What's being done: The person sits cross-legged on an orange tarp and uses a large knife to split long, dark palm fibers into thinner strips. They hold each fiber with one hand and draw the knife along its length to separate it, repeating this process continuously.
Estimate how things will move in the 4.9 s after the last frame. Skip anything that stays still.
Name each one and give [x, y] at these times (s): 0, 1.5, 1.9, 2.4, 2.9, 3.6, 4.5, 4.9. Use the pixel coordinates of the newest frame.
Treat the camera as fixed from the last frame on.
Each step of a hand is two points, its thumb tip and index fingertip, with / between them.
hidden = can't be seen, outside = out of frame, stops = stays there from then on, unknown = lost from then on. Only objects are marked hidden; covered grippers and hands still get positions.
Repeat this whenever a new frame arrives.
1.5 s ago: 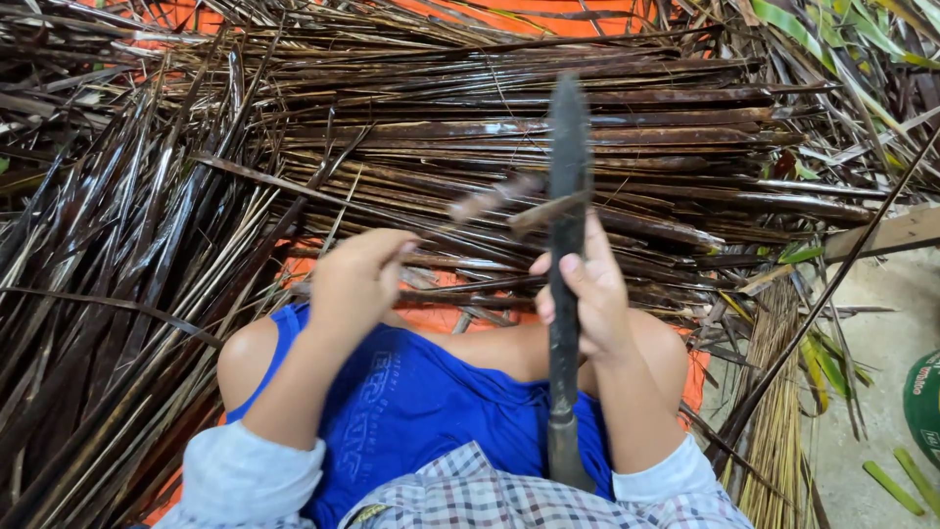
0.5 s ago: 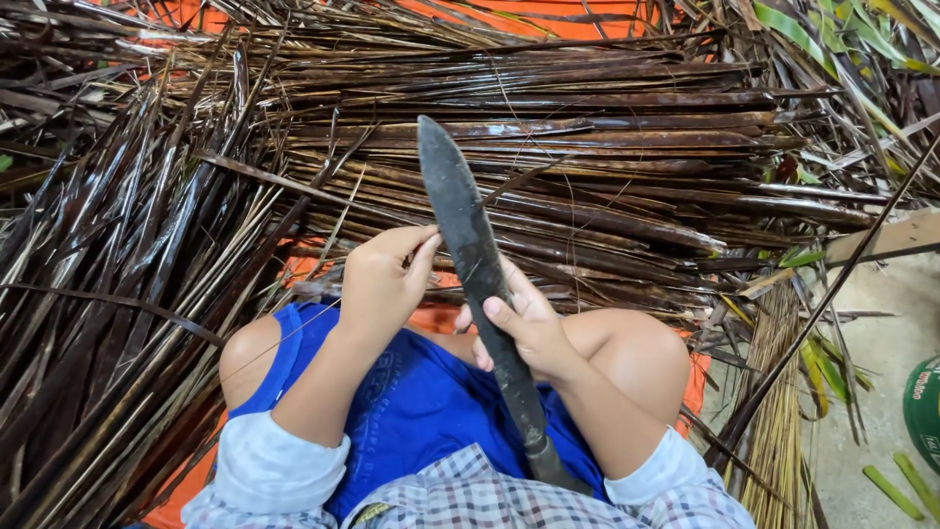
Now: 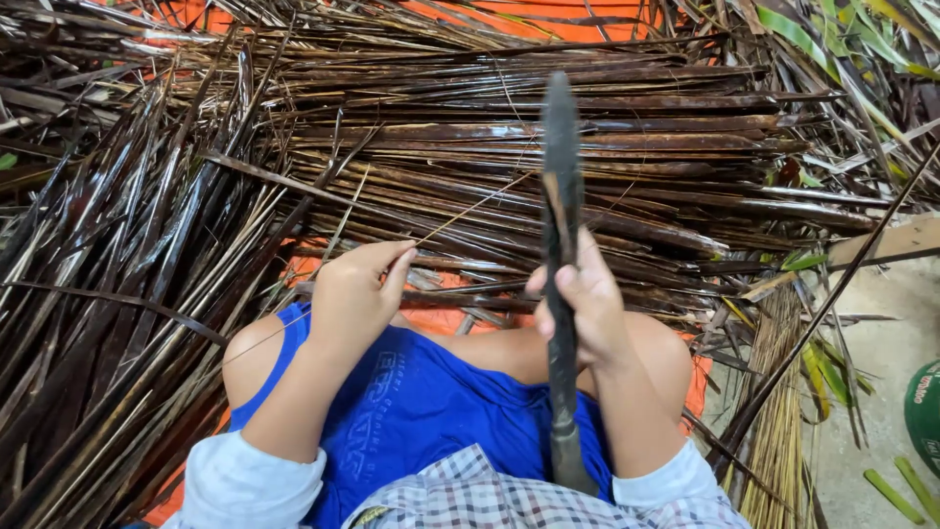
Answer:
large dark knife: [561, 282] [481, 316] [562, 297] [473, 335] [517, 333] [491, 355] stops
thin palm rib: [416, 244] [423, 250] [404, 252] [409, 256] [342, 267] [489, 303] [539, 334] [773, 395]
left hand: [409, 255]/[416, 246] [427, 255]/[438, 250] [391, 259]/[406, 253] [420, 259]/[437, 269] [330, 259]/[337, 256] [470, 325]/[480, 283] [524, 410]/[537, 336] [358, 267]/[340, 194]
right hand: [561, 268]/[567, 219] [477, 314]/[482, 249] [560, 263]/[569, 217] [464, 320]/[465, 260] [505, 270]/[521, 240] [498, 330]/[491, 310] [531, 371]/[539, 332] [767, 391]/[761, 379]

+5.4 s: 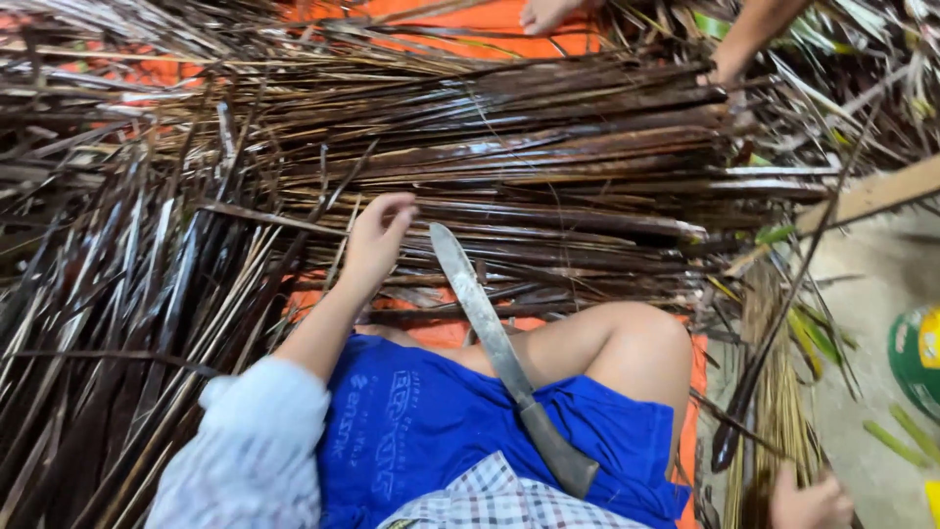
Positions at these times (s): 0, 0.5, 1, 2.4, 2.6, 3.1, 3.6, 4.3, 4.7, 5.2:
large dark knife: [501, 357] [501, 357] [512, 346] [527, 316] [532, 310] [547, 295] [515, 306] stops
long dark palm leaf strip: hidden hidden [506, 148] [628, 159] [453, 97] [375, 130] [518, 187] [612, 161] [569, 127] [564, 127]
left hand: [410, 211]/[414, 200] [415, 148]/[420, 155] [451, 138]/[445, 142] [660, 287]/[663, 244] [484, 151]/[466, 90] [368, 186]/[341, 144] [479, 234]/[482, 206] [482, 258]/[491, 244] [478, 251]/[486, 239] [473, 253]/[481, 244]
right hand: [785, 458]/[823, 471] [517, 256]/[534, 242] [471, 299]/[474, 301] [504, 256]/[498, 239] [520, 256]/[512, 247] [539, 242]/[533, 235] [502, 271]/[511, 227] [509, 271]/[514, 227] [503, 275]/[507, 229] [508, 272]/[507, 231]

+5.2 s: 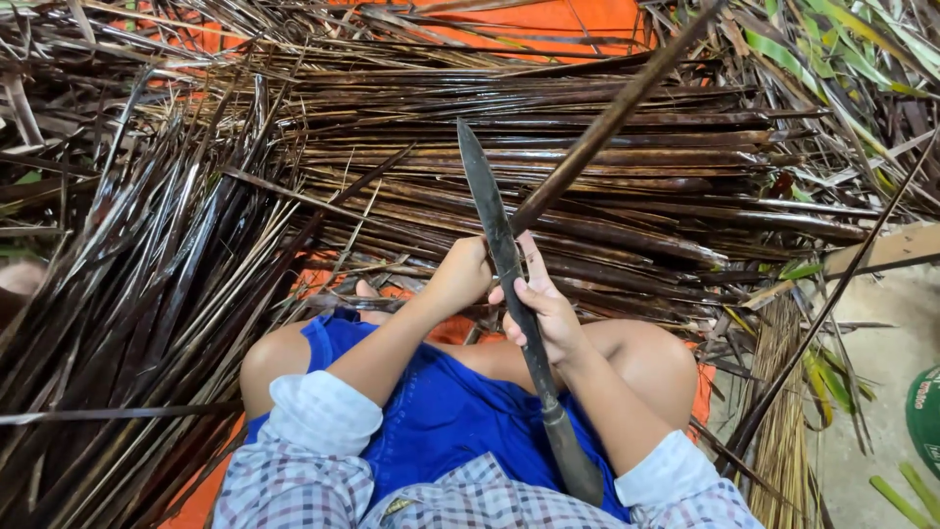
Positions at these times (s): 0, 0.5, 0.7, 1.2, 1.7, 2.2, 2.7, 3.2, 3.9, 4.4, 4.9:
large dark knife: [521, 313] [531, 311] [526, 313] [520, 314] [516, 314] [550, 297] [580, 278] [610, 271] [626, 234] [500, 285] [499, 287]
long dark palm leaf strip: [595, 140] [673, 200] [589, 181] [561, 169] [582, 165] [580, 197] [511, 234] [403, 249] [390, 149] [528, 217] [534, 221]
left hand: [485, 257]/[494, 249] [498, 256]/[508, 248] [494, 245]/[506, 248] [502, 250]/[503, 237] [490, 249]/[497, 251] [450, 276]/[462, 271] [327, 289]/[340, 279] [139, 294]/[169, 267] [370, 228]/[371, 209] [462, 258]/[471, 250] [460, 268]/[478, 254]
right hand: [519, 281]/[523, 239] [527, 276]/[528, 240] [520, 281]/[519, 241] [513, 286]/[517, 235] [506, 286]/[516, 232] [548, 263]/[562, 218] [588, 240]/[611, 204] [625, 232]/[650, 202] [619, 263]/[676, 207] [511, 304]/[516, 228] [507, 301]/[508, 233]

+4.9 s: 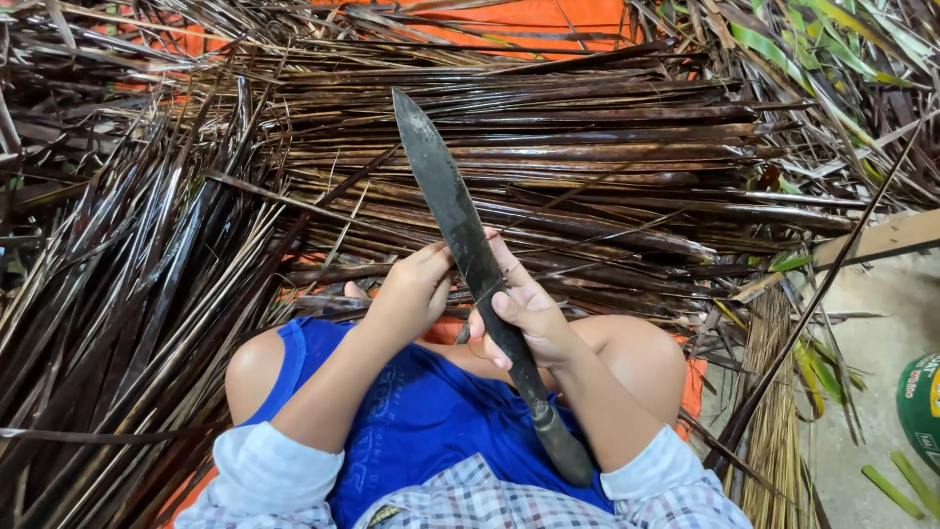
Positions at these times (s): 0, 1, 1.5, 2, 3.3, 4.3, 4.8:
large dark knife: [486, 287] [527, 278] [564, 272] [590, 265] [599, 263] [516, 292] [542, 289]
long dark palm leaf strip: [521, 219] [517, 234] [442, 258] [371, 275] hidden [507, 220] [533, 233]
left hand: [448, 269]/[466, 254] [419, 295]/[439, 267] [345, 301]/[365, 278] [249, 316]/[265, 293] unknown
right hand: [494, 302]/[494, 232] [528, 272]/[540, 215] [566, 255]/[580, 203] [595, 245]/[609, 199] [604, 241]/[627, 197] [516, 275]/[513, 232] [542, 267]/[538, 241]

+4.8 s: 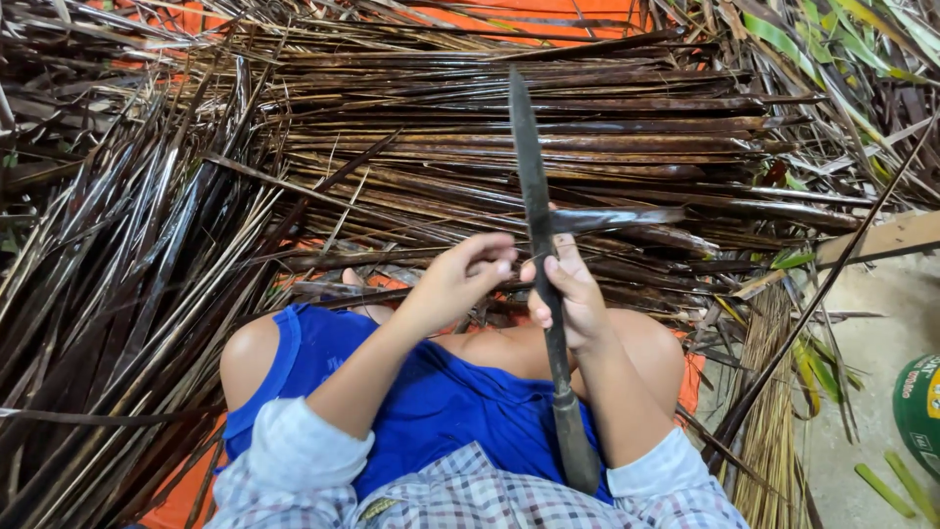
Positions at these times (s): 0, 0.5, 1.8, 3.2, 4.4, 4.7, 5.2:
large dark knife: [548, 282] [572, 266] [480, 295] [500, 280] [560, 256] [449, 310] [451, 311]
long dark palm leaf strip: [540, 225] [525, 215] [507, 246] [505, 263] [425, 218] [462, 230] [460, 258]
left hand: [504, 262]/[506, 235] [441, 249]/[450, 232] [437, 272]/[447, 279] [469, 261]/[484, 261] [386, 241]/[397, 240] [395, 264]/[419, 265] [423, 270]/[437, 281]
right hand: [549, 261]/[545, 233] [575, 272]/[578, 216] [492, 326]/[506, 247] [509, 328]/[520, 251] [558, 286]/[593, 216] [467, 344]/[485, 258] [465, 343]/[471, 264]

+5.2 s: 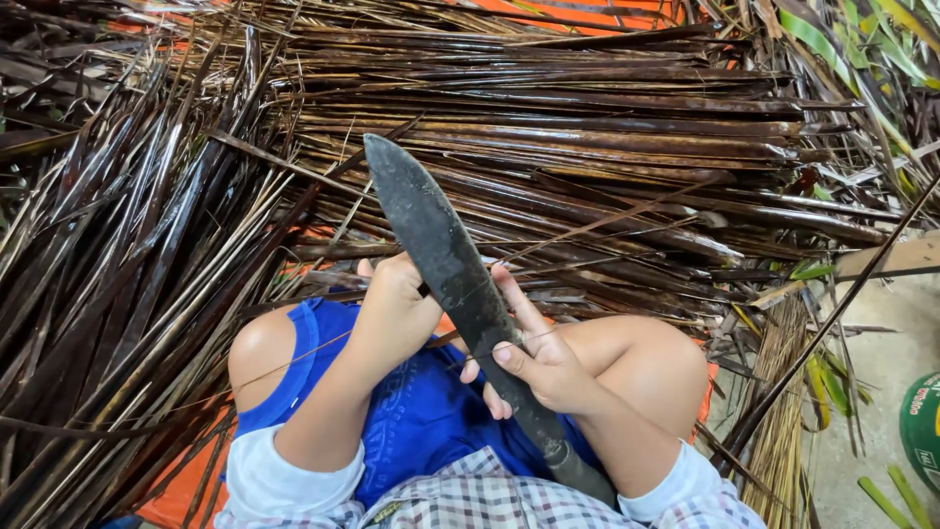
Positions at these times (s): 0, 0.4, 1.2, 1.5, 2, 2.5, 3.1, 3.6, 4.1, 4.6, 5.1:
large dark knife: [482, 319] [497, 309] [659, 260] [559, 282] [476, 326] [510, 312] [595, 286] [509, 331] [502, 369] stops
long dark palm leaf strip: [492, 262] [493, 262] [434, 251] [438, 254] [431, 257] [442, 253] [408, 233] [404, 232] [414, 244] [475, 252] [807, 310]
left hand: [451, 272]/[466, 285] [451, 271]/[471, 277] [408, 258]/[424, 263] [422, 260]/[436, 261] [413, 262]/[425, 276] [426, 256]/[441, 260] [385, 243]/[396, 243] [393, 243]/[399, 239] [402, 251]/[410, 249] [432, 269]/[434, 275] [465, 259]/[477, 224]
right hand: [497, 354]/[504, 268] [512, 348]/[519, 264] [651, 275]/[678, 216] [566, 324]/[583, 247] [490, 353]/[485, 276] [519, 342]/[522, 265] [593, 268]/[625, 214] [501, 310]/[516, 255] [472, 326]/[486, 279] [519, 287]/[536, 272] [792, 319]/[790, 299]

